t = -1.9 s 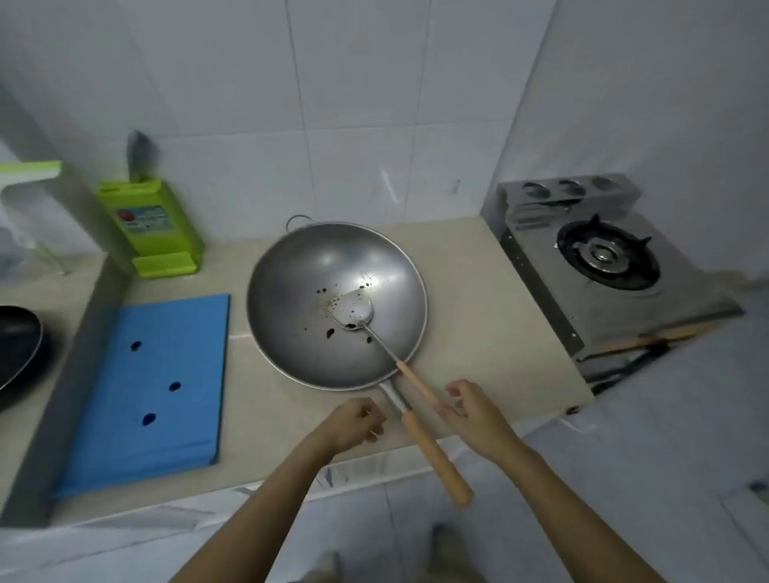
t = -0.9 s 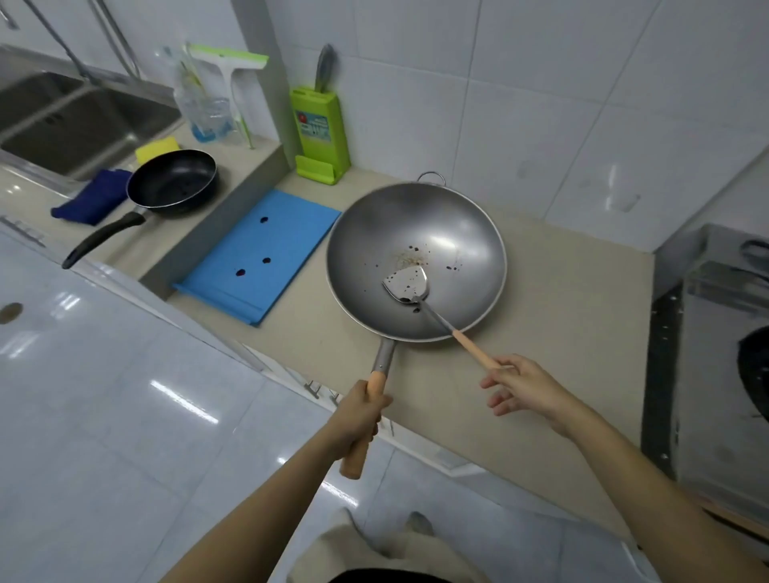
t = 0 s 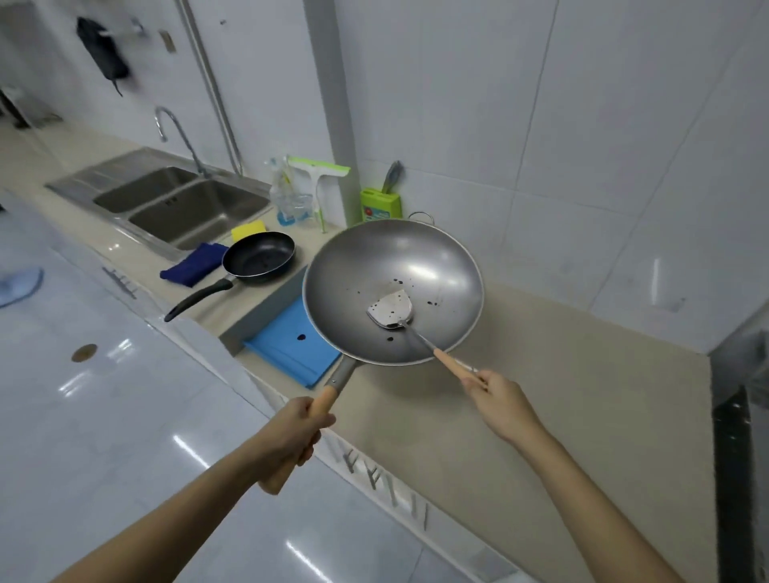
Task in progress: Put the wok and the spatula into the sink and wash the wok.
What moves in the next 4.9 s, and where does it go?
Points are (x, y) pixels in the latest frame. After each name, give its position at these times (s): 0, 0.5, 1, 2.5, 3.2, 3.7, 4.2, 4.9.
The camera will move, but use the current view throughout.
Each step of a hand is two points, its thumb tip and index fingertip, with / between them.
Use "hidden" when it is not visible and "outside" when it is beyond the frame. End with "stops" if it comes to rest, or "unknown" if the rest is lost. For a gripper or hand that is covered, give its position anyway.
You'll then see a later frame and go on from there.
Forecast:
steel wok with wooden handle: (393, 292) (146, 236) (46, 228) (133, 185) (136, 186) (141, 184) (151, 183) (187, 206)
metal spatula with wooden handle: (433, 346) (178, 279) (99, 258) (159, 200) (178, 226) (185, 233) (199, 237) (199, 237)
left hand: (337, 413)/(328, 418) (84, 363)/(85, 372) (9, 323)/(10, 332) (95, 230)/(95, 236) (101, 227)/(101, 231) (104, 224)/(106, 231) (106, 225)/(104, 232) (120, 206)/(115, 211)
right hand: (465, 378)/(466, 392) (206, 290)/(173, 316) (108, 259)/(102, 264) (149, 216)/(146, 225) (167, 223)/(171, 234) (173, 227)/(181, 239) (190, 223)/(202, 233) (204, 216)/(214, 213)

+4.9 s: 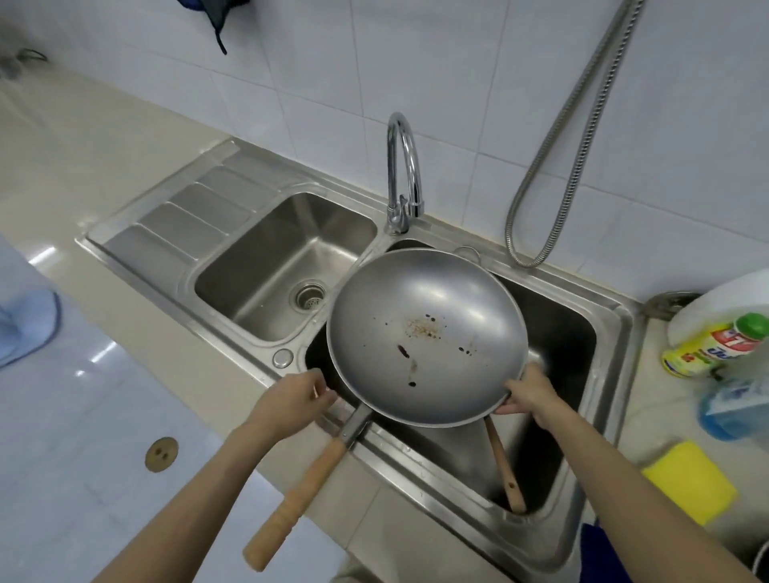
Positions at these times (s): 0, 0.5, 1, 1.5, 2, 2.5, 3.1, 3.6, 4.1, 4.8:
chrome faucet lever: (402, 209) (398, 213) (399, 218) (389, 223) (388, 225) (387, 229) (385, 233) (385, 232) (385, 232) (398, 216)
left hand: (336, 392)/(321, 400) (390, 211)/(384, 208) (393, 197)/(395, 206) (383, 213)/(386, 219) (381, 219)/(383, 220) (376, 227)/(379, 227) (372, 236)/(377, 232) (373, 236)/(378, 232) (374, 236)/(378, 232) (395, 202)/(395, 202)

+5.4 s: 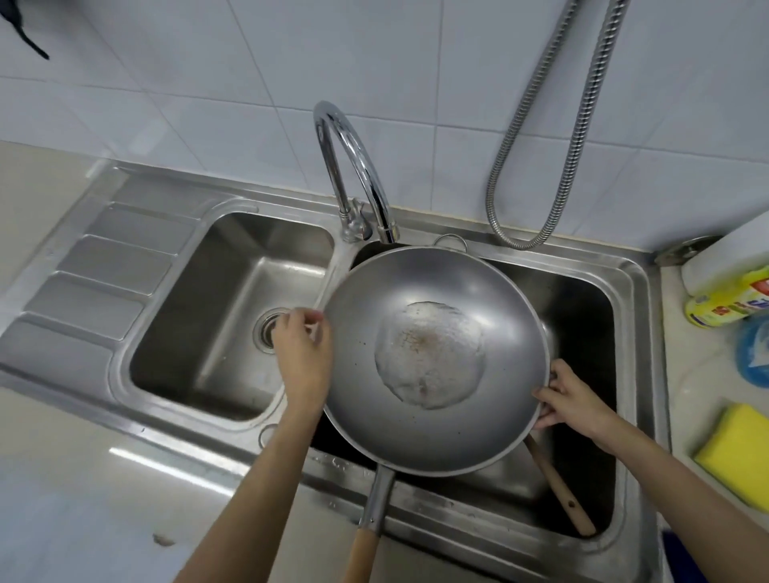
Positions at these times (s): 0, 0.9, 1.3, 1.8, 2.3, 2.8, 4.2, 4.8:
steel wok with wooden handle: (433, 361) (426, 358) (418, 355) (428, 361) stops
yellow sponge: (738, 457) (738, 457) (734, 434) (473, 403) (361, 379) (469, 387) (407, 340) (390, 435)
left hand: (324, 323)/(324, 321) (328, 386)/(326, 373) (332, 388)/(330, 372) (337, 386)/(335, 364) (334, 387)/(333, 362) (331, 389)/(328, 362) (330, 384)/(337, 373) (332, 384)/(332, 367)
right hand: (531, 390)/(531, 372) (623, 384)/(620, 372) (694, 446)/(748, 419) (464, 426)/(462, 383) (363, 400)/(351, 362) (478, 400)/(447, 374) (420, 357)/(400, 324) (382, 454)/(366, 419)

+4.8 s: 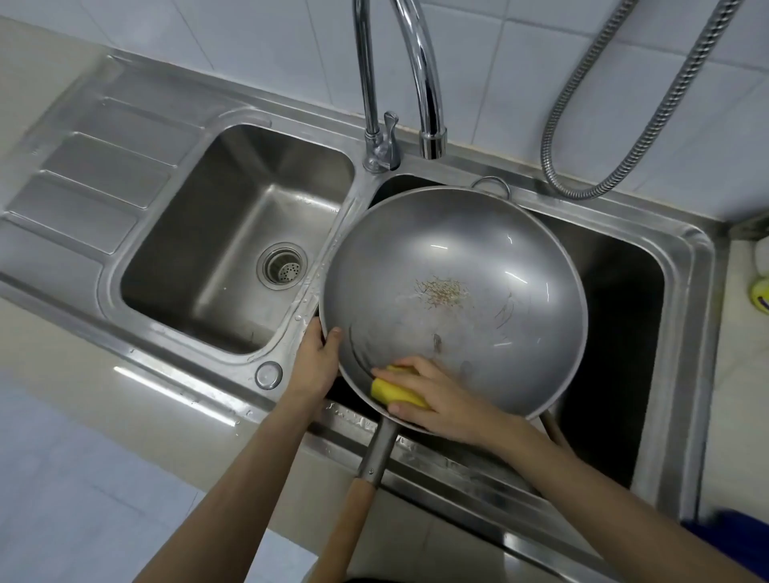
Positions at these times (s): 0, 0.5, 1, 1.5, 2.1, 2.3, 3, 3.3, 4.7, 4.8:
yellow sponge: (398, 388) (396, 380) (377, 351) (370, 343) (364, 306) (402, 267) (443, 303) (424, 331) (451, 363) (418, 378)
left hand: (339, 326)/(340, 309) (336, 327)/(338, 319) (333, 323)/(340, 321) (324, 318)/(337, 323) (327, 277)/(320, 276) (327, 276)/(322, 272) (326, 277)/(323, 274) (326, 283)/(322, 276) (326, 336)/(325, 318) (327, 337)/(325, 316)
right hand: (388, 407)/(373, 368) (388, 388)/(382, 358) (372, 370)/(366, 338) (366, 360)/(360, 321) (360, 326)/(361, 291) (402, 287)/(402, 253) (441, 322)/(447, 290) (423, 351)/(425, 319) (445, 371)/(451, 342) (411, 390)/(413, 359)

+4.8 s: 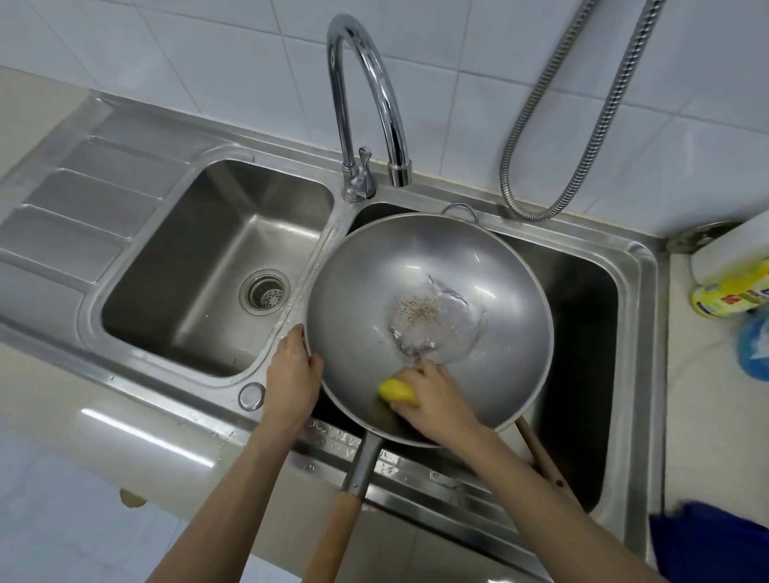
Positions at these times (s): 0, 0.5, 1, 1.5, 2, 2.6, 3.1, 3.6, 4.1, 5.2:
yellow sponge: (399, 391) (483, 322) (424, 366) (384, 313) (460, 390) (358, 303) (440, 367) (417, 356) (344, 322) (393, 379)
left hand: (310, 355)/(307, 336) (316, 355)/(306, 333) (305, 334)/(302, 321) (305, 334)/(301, 320) (306, 333)/(305, 321) stops
right hand: (393, 405)/(394, 375) (504, 352)/(500, 326) (423, 382)/(413, 348) (378, 331)/(383, 298) (457, 408)/(446, 375) (351, 315)/(360, 288) (438, 381)/(442, 350) (416, 371)/(421, 342) (340, 339)/(344, 312) (390, 396)/(385, 363)

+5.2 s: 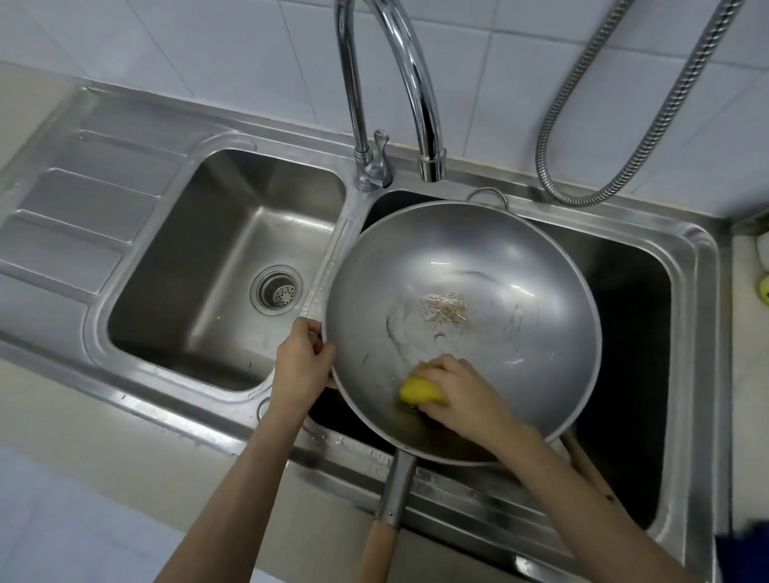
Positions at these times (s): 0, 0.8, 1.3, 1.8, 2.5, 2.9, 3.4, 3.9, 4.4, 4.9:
steel wok with wooden handle: (463, 333) (460, 332) (464, 333) (463, 333) (462, 333) (459, 335) (439, 330) (450, 337) (447, 329) (435, 301)
yellow sponge: (422, 389) (511, 418) (360, 336) (481, 324) (441, 364) (440, 402) (690, 397) outside stops
left hand: (329, 345)/(325, 334) (329, 343)/(324, 332) (332, 339)/(327, 331) (329, 340)/(325, 332) (332, 341)/(325, 335) (341, 367)/(332, 345) (338, 361)/(322, 340) (363, 394)/(346, 379) (372, 404)/(362, 394) (386, 409)/(376, 428)
right hand: (418, 405)/(410, 368) (513, 434)/(484, 410) (351, 355)/(348, 320) (489, 340)/(476, 311) (439, 377)/(435, 343) (436, 412)/(430, 384) (664, 392)/(688, 351) (656, 418)/(699, 391) (517, 420)/(511, 404) (442, 415)/(434, 405)

